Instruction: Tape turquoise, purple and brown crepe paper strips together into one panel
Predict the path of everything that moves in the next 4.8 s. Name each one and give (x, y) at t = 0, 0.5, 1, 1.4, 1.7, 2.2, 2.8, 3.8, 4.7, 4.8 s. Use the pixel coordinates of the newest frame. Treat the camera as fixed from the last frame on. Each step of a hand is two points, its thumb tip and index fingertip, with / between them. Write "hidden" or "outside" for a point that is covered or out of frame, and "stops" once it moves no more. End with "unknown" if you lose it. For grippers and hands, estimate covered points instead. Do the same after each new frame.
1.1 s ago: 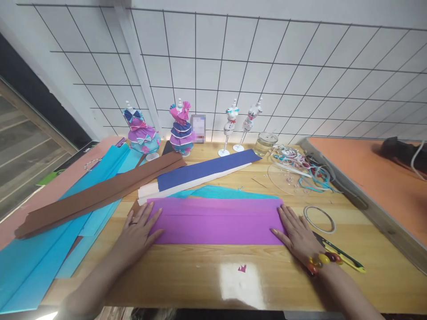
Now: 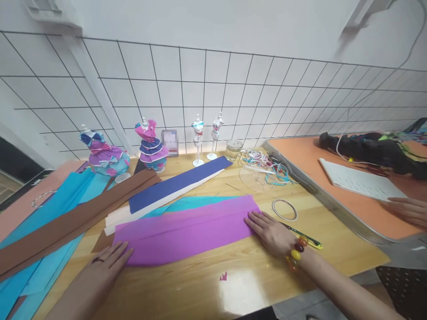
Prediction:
purple crepe paper strip: (190, 230) (176, 238) (182, 242) (177, 244) stops
black and yellow thread snips: (302, 236) (302, 236) (293, 234) (293, 232) (287, 229) (267, 222) (258, 219) (255, 221) stops
right hand: (259, 232)/(244, 220) (248, 239)/(234, 230) (288, 237)/(282, 224) (306, 249)/(294, 232) (295, 236)/(288, 230) (264, 225)/(260, 222) (257, 224)/(252, 219) stops

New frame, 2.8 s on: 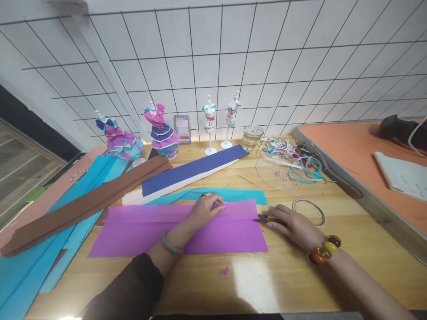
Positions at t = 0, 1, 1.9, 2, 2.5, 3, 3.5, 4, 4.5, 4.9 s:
black and yellow thread snips: (271, 219) (266, 220) (267, 221) (267, 221) (262, 221) (261, 222) (259, 221) (259, 222) (254, 222) (255, 222)
left hand: (225, 207)/(223, 206) (229, 218)/(233, 214) stops
right hand: (269, 225)/(263, 218) (265, 224)/(259, 217) (266, 225)/(260, 218) (266, 226)/(260, 218) (262, 226)/(256, 218) (261, 226)/(255, 218) (259, 227)/(254, 215) (260, 228)/(257, 221) (254, 227)/(251, 221) (254, 227)/(253, 222)

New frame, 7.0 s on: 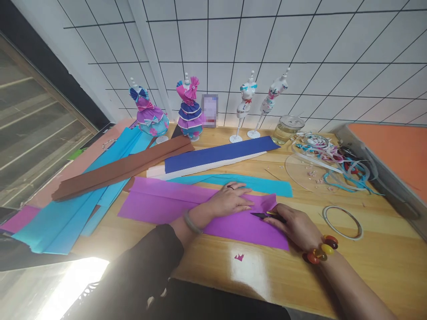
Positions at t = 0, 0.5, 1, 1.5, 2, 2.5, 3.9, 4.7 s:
black and yellow thread snips: (268, 216) (268, 216) (267, 216) (265, 216) (262, 215) (258, 214) (254, 214) (249, 213)
right hand: (266, 220)/(269, 219) (267, 220)/(267, 217) (266, 221)/(265, 217) (264, 220)/(263, 215) (260, 219)/(261, 216) (256, 218)/(255, 213) (253, 218)/(254, 216) (246, 217)/(249, 214)

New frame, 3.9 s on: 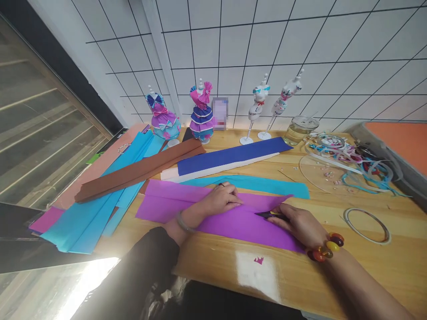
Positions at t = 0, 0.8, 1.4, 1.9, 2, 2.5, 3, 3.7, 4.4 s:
black and yellow thread snips: (272, 215) (266, 214) (265, 214) (263, 214) (261, 213) (260, 213) (256, 213) (251, 212) (246, 211)
right hand: (271, 219)/(271, 217) (263, 218)/(266, 215) (263, 219)/(264, 215) (260, 218)/(261, 215) (259, 217)/(260, 214) (257, 217)/(259, 215) (253, 216)/(255, 215) (249, 215)/(252, 215) (243, 215)/(248, 215)

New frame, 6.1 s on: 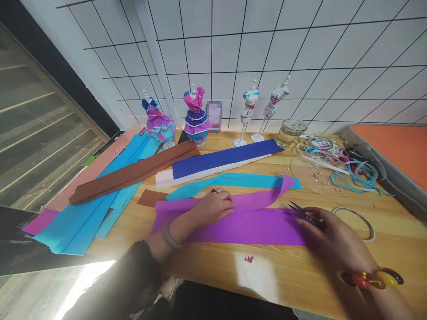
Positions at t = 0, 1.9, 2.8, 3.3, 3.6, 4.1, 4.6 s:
black and yellow thread snips: hidden (282, 220) (265, 215) (264, 214) stops

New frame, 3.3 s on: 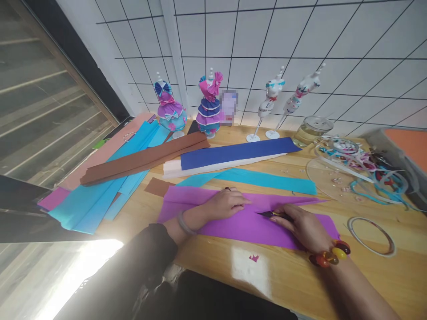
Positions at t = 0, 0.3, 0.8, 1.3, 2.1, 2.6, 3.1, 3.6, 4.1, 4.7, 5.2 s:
black and yellow thread snips: (274, 215) (273, 214) (270, 214) (271, 215) (265, 213) (265, 214) (263, 213) (259, 212) (259, 213) (258, 213) (256, 213)
right hand: (272, 219)/(271, 215) (273, 219)/(273, 216) (269, 219)/(269, 216) (270, 220)/(270, 216) (264, 218)/(266, 215) (264, 219)/(265, 214) (262, 217)/(264, 215) (257, 217)/(260, 215) (257, 218)/(260, 215) (256, 218)/(260, 216) (254, 217)/(257, 215)

